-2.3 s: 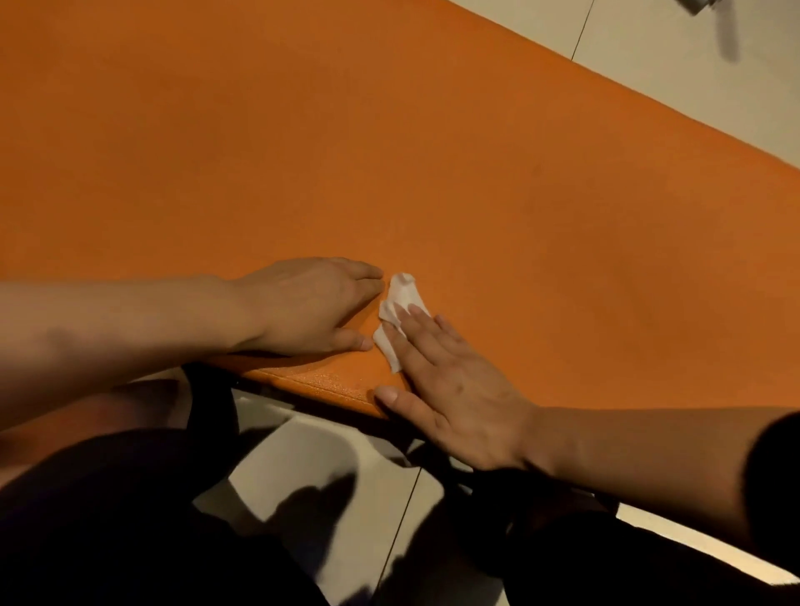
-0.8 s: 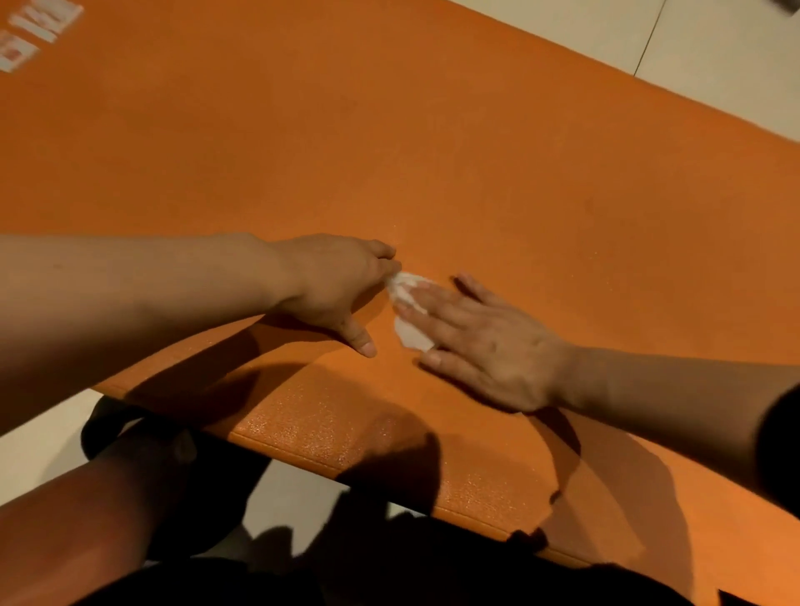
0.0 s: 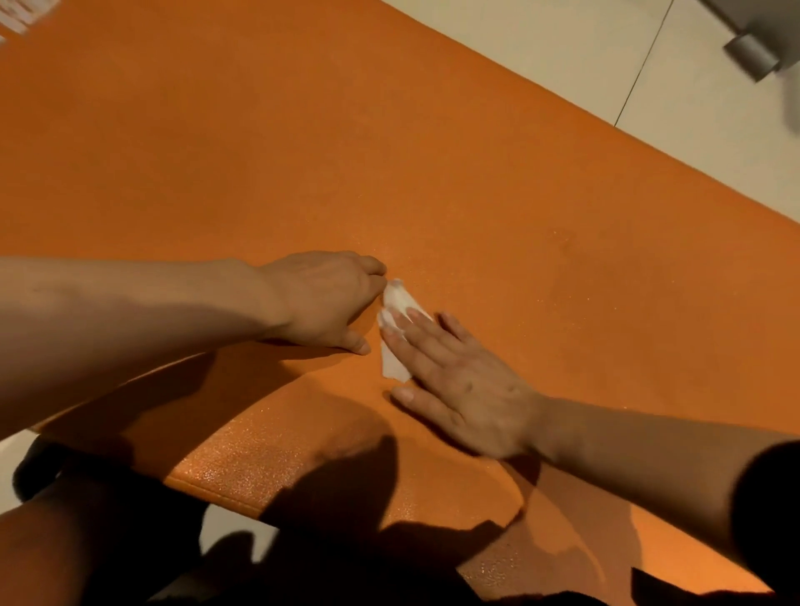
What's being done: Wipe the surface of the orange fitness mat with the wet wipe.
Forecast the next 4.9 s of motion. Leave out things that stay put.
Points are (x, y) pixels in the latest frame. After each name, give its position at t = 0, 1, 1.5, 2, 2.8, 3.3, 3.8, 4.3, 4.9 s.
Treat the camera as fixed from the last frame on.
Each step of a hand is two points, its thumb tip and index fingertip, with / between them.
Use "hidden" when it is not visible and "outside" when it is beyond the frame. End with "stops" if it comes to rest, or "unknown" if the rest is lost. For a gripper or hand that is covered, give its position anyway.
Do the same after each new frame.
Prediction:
white wet wipe: (399, 322) (444, 225) (463, 186) (484, 146) (534, 106) (550, 103) (565, 122) (546, 130) (557, 155)
left hand: (377, 347)/(391, 281) (412, 273)/(440, 207) (429, 255)/(458, 185) (447, 228)/(473, 157) (475, 187)/(502, 119) (494, 204)/(526, 133) (496, 213)/(525, 142) (490, 217)/(524, 159) (483, 249)/(514, 189)
right hand: (398, 387)/(386, 317) (443, 268)/(437, 219) (458, 227)/(452, 184) (477, 182)/(474, 145) (503, 132)/(511, 108) (520, 127)/(540, 98) (535, 143)/(555, 116) (534, 156)/(537, 126) (543, 185)/(551, 149)

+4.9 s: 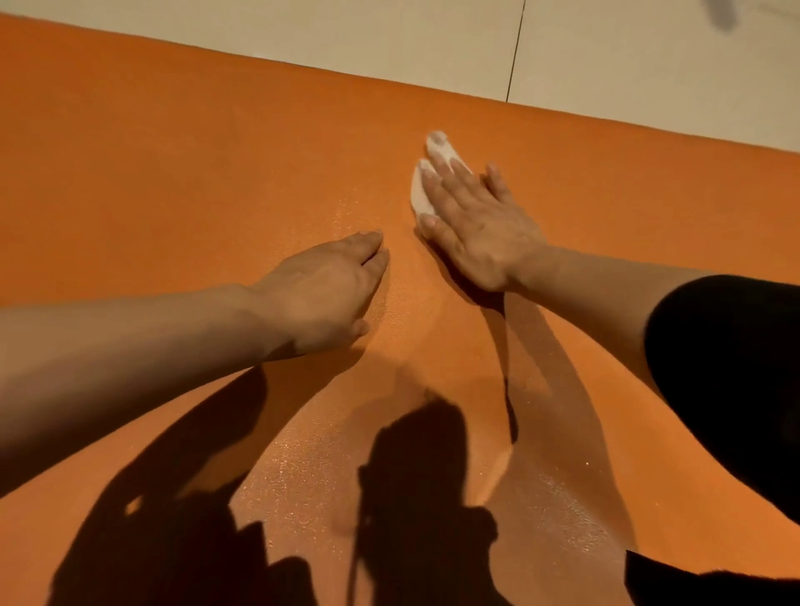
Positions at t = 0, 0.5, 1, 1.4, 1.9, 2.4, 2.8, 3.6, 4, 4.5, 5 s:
white wet wipe: (434, 172) (415, 235) (459, 295) (449, 330) (443, 428) (433, 542) (419, 573) outside outside outside (450, 587)
left hand: (377, 320)/(394, 233) (366, 351)/(364, 276) (385, 397)/(389, 323) (376, 436)/(385, 359) (357, 496)/(368, 413) outside/(339, 509) outside/(329, 541) outside/(334, 599) outside/(392, 604) outside/(415, 582) outside/(392, 542)
right hand: (426, 217)/(428, 164) (398, 281)/(411, 223) (434, 345)/(451, 280) (430, 381)/(441, 313) (427, 495)/(430, 400) outside/(418, 496) outside/(408, 520) outside outside outside outside/(436, 532)

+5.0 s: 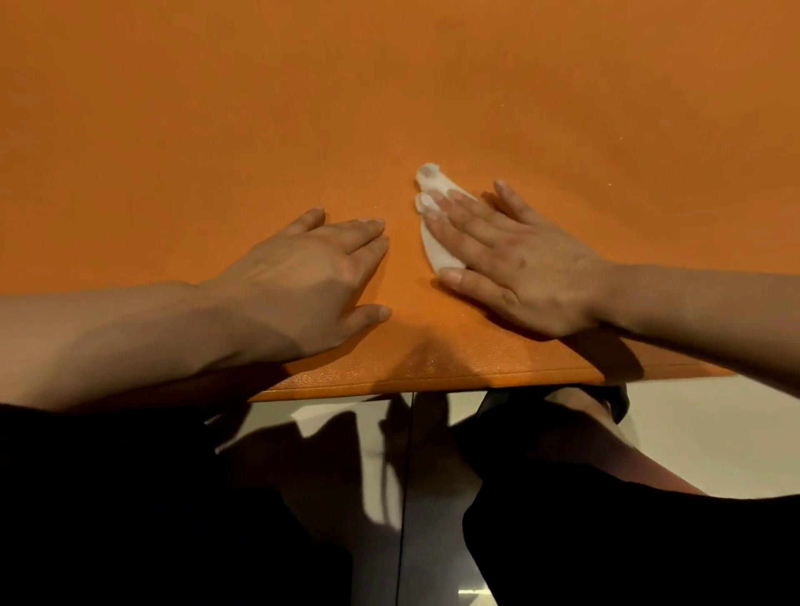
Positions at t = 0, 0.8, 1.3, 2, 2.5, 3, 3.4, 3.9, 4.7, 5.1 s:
white wet wipe: (440, 215) (404, 227) (414, 175) (450, 97) (433, 56) (425, 12) outside outside outside outside
left hand: (391, 310)/(390, 224) (387, 288)/(392, 206) (389, 246)/(398, 172) (388, 146)/(403, 77) (382, 105)/(398, 25) (387, 95)/outside (419, 47)/outside outside (466, 2)/outside (459, 0)/outside
right hand: (450, 274)/(426, 201) (422, 278)/(387, 215) (430, 217)/(401, 167) (449, 153)/(434, 109) (436, 115)/(424, 65) (432, 59)/(417, 17) outside outside outside outside

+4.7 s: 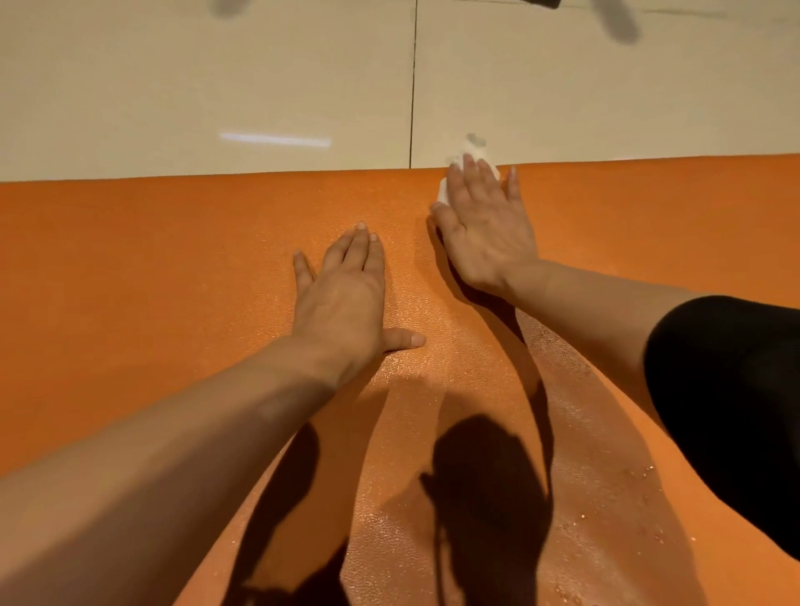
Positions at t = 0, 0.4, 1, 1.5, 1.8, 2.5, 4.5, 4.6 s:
white wet wipe: (469, 172) (482, 202) (458, 255) (392, 322) (448, 378) (370, 447) outside outside
left hand: (427, 335)/(375, 224) (417, 340)/(372, 234) (392, 393)/(347, 284) (382, 459)/(339, 352) (376, 514)/(346, 399) (368, 568)/(351, 456) outside outside
right hand: (438, 200)/(454, 159) (478, 244)/(465, 190) (448, 314)/(439, 244) (391, 394)/(379, 311) (459, 455)/(436, 358) (378, 532)/(357, 431) outside outside

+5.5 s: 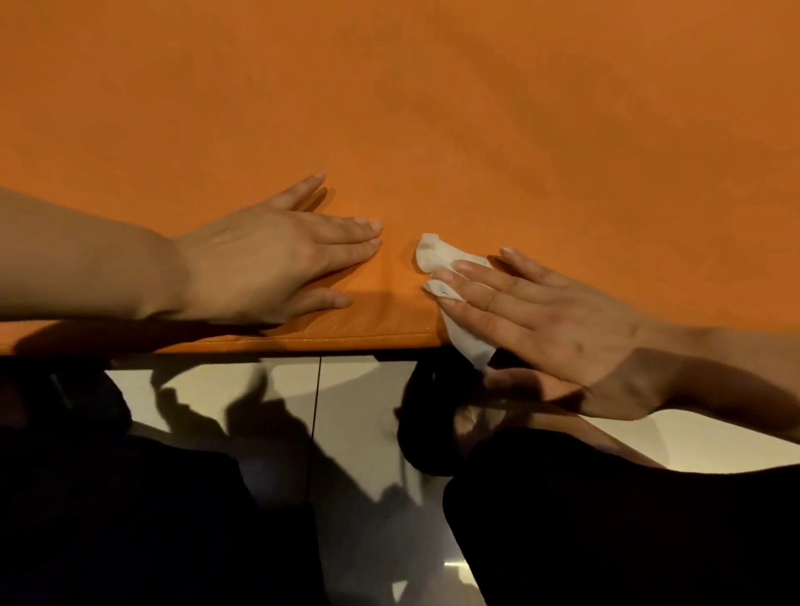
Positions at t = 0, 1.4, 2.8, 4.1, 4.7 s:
white wet wipe: (455, 292) (357, 192) (373, 14) outside outside
left hand: (352, 300)/(374, 243) (327, 224)/(356, 141) (322, 68)/outside outside outside
right hand: (462, 360)/(429, 278) (356, 257)/(343, 178) (375, 76)/(363, 25) outside outside

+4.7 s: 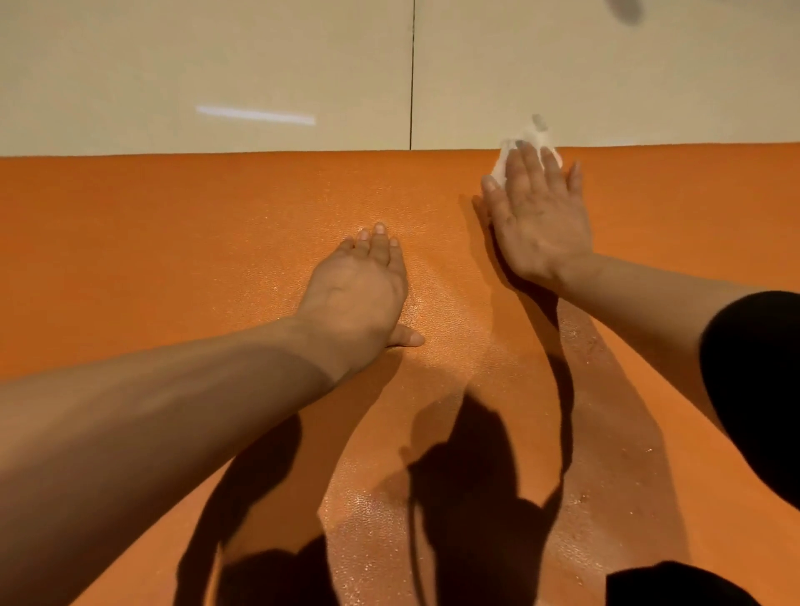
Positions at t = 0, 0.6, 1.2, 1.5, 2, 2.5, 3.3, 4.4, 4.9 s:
white wet wipe: (528, 152) (437, 209) (503, 263) (454, 308) (447, 365) (439, 442) (504, 491) outside outside
left hand: (420, 334)/(395, 225) (422, 330)/(393, 231) (435, 399)/(407, 308) (436, 430)/(404, 342) (435, 497)/(400, 412) (428, 541)/(393, 455) outside/(398, 540) outside outside
right hand: (489, 183)/(516, 145) (420, 256)/(423, 197) (480, 309)/(491, 243) (431, 364)/(434, 291) (426, 425)/(431, 349) (426, 517)/(422, 426) (484, 567)/(477, 468) outside outside

